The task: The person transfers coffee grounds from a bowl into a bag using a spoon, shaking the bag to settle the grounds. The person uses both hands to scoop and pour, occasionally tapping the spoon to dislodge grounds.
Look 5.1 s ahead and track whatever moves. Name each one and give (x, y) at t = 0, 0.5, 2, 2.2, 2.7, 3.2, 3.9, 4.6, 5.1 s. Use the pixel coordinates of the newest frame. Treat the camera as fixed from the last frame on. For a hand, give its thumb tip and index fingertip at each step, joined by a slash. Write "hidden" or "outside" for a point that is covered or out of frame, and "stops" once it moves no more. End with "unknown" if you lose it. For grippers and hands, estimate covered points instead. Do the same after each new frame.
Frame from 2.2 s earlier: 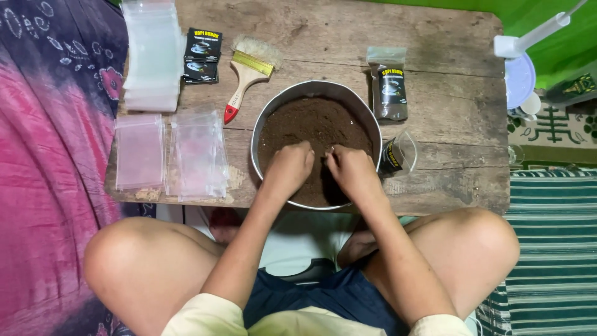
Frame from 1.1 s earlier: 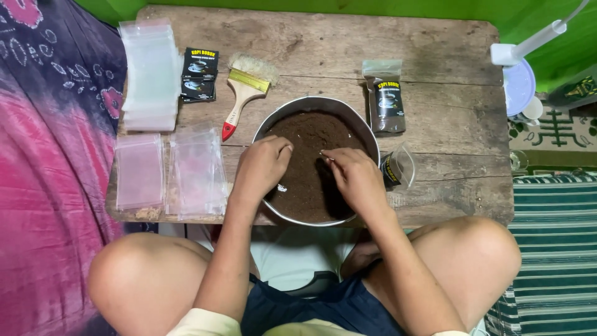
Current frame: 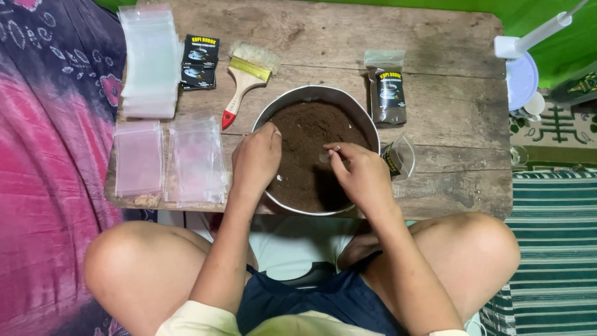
small metal spoon: hidden hidden (301, 151) (289, 139) (291, 137) (294, 134) (315, 134) (314, 143) (312, 151)
small metal spoon: (329, 153) (316, 148) (326, 144) (335, 139) (324, 133) (330, 126) (335, 131) (341, 146) (337, 153)
left hand: (274, 134)/(276, 144) (298, 145)/(304, 153) (299, 142)/(302, 145) (286, 140)/(286, 143) (286, 134)/(289, 131) (289, 138)/(293, 137) (313, 138)/(313, 146) (289, 145)/(287, 152) (310, 153)/(312, 159)
right hand: (332, 156)/(328, 152) (319, 155)/(319, 152) (327, 148)/(325, 145) (340, 142)/(333, 137) (328, 139)/(322, 129) (331, 133)/(324, 122) (336, 134)/(331, 129) (343, 151)/(344, 148) (337, 161)/(339, 159)

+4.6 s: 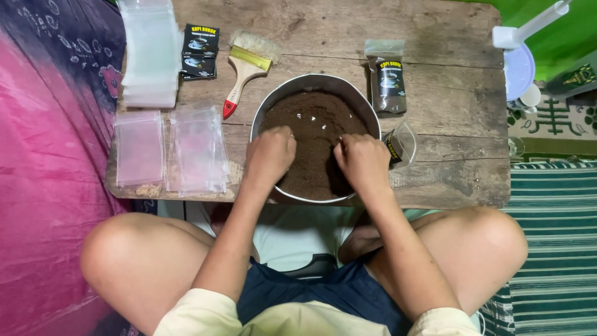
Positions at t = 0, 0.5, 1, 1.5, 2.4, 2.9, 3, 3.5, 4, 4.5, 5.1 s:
small metal spoon: (313, 137) (312, 144) (311, 146) (311, 147) (304, 127) (299, 141) (299, 141) (298, 135) stops
small metal spoon: (340, 140) (336, 147) (321, 140) (326, 143) (329, 131) (324, 144) (325, 142) (333, 150) (328, 125) (326, 112) (316, 136)
left hand: (288, 139)/(287, 146) (310, 146)/(312, 153) (309, 142)/(312, 141) (311, 145)/(315, 149) (303, 134)/(308, 132) (298, 143)/(303, 148) (296, 142)/(301, 148) (288, 144)/(289, 150) (298, 139)/(300, 142) (302, 109)/(306, 109) (297, 130)/(297, 138)
right hand: (341, 145)/(342, 143) (336, 154)/(338, 153) (326, 144)/(324, 140) (326, 147)/(324, 142) (331, 134)/(324, 128) (326, 150)/(325, 146) (324, 149)/(323, 146) (332, 158)/(334, 155) (330, 127)/(323, 119) (327, 115)/(320, 108) (321, 144)/(316, 141)

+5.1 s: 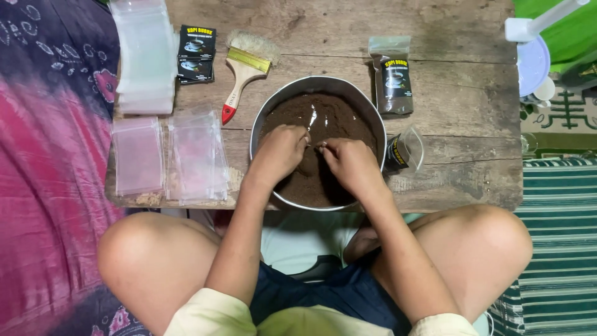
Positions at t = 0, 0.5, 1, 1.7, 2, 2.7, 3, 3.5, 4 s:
small metal spoon: (307, 141) (307, 163) (301, 169) (309, 115) (308, 115) (303, 128) (298, 111) (309, 131) (300, 162)
small metal spoon: (322, 145) (326, 157) (326, 162) (331, 118) (331, 118) (336, 127) (334, 112) (331, 127) (335, 152)
left hand: (302, 139)/(302, 147) (300, 155)/(311, 155) (299, 159)/(304, 163) (311, 124)/(311, 124) (306, 126)/(307, 128) (297, 135)/(302, 132) (295, 122)/(303, 117) (304, 138)/(310, 136) (297, 156)/(301, 165)
right hand: (327, 153)/(323, 149) (328, 164)/(328, 162) (331, 164)/(330, 161) (335, 130)/(329, 120) (335, 124)/(333, 120) (343, 135)/(334, 124) (337, 123)/(330, 111) (336, 131)/(332, 126) (339, 152)/(342, 154)

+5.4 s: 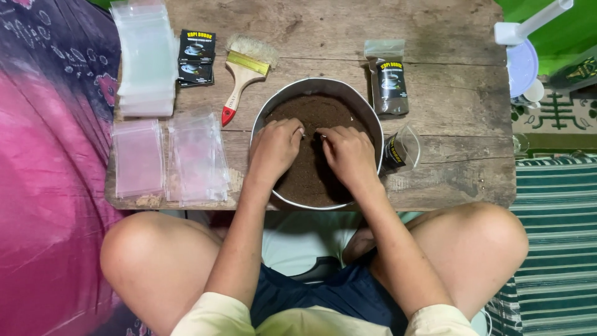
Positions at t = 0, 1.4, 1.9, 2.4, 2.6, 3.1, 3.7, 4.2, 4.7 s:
small metal spoon: (301, 133) (308, 137) (307, 137) hidden hidden hidden (294, 131) (287, 130) (292, 116)
small metal spoon: (323, 137) (343, 131) (323, 138) (320, 138) (321, 145) (337, 146) (322, 133) (321, 141) (320, 138)
left hand: (298, 130)/(301, 134) (308, 133)/(304, 140) (303, 135)/(306, 140) (305, 134)/(304, 137) (308, 149)/(308, 154) (292, 136)/(294, 145) (289, 124)/(297, 128) (281, 123)/(289, 126) (284, 107)/(291, 108)
right hand: (326, 141)/(319, 133) (345, 137)/(345, 134) (325, 144)/(321, 138) (324, 143)/(318, 136) (324, 153)/(321, 148) (341, 154)/(341, 154) (327, 137)/(321, 133) (325, 148)/(325, 128) (360, 145)/(358, 129)

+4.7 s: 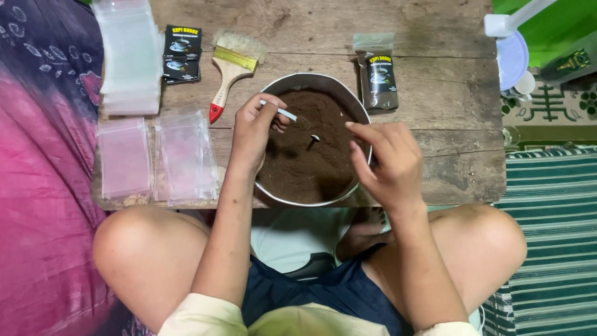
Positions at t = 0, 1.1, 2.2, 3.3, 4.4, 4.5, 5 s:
small metal spoon: (284, 113) (370, 122) (327, 115) (347, 117) (340, 117) stops
left hand: (275, 105)/(282, 106) (365, 115)/(372, 116) (320, 111)/(329, 113) (342, 114)/(349, 115) (335, 114)/(343, 115) stops
right hand: (351, 141)/(349, 126) (361, 150)/(390, 113) (357, 153)/(395, 105) (366, 144)/(394, 110) (373, 143)/(398, 109) (371, 148)/(407, 104) (364, 152)/(393, 109)

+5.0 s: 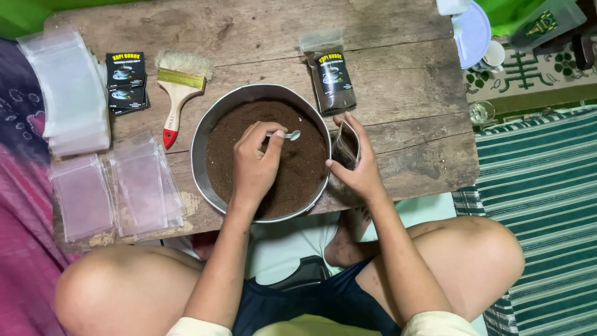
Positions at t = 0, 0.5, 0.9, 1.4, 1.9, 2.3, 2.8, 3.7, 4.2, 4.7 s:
small metal spoon: (284, 135) (279, 133) (274, 133) (246, 133) (217, 142) (229, 142) (244, 143) (244, 166) (256, 175) (242, 147)
small metal spoon: (271, 151) (271, 151) (271, 151) (271, 151) (271, 151) (274, 141) (272, 144) (271, 165) (270, 169) (273, 142)
open labeled coffee bag: (345, 146) (343, 147) (341, 147) (341, 157) stops
left hand: (278, 132)/(286, 134) (273, 130)/(282, 131) (266, 132)/(275, 131) (238, 133)/(247, 131) (218, 150)/(223, 146) (228, 146)/(231, 143) (240, 148)/(243, 147) (240, 169)/(246, 169) (251, 171)/(257, 170) (238, 149)/(250, 143)
right hand: (324, 163)/(346, 113) (323, 155)/(344, 114) (318, 156)/(346, 113) (341, 163)/(375, 107) (263, 171)/(261, 144) (269, 144)/(266, 136) (271, 149)/(266, 141) (265, 176)/(263, 165) (271, 174)/(268, 169) (271, 144)/(265, 136)

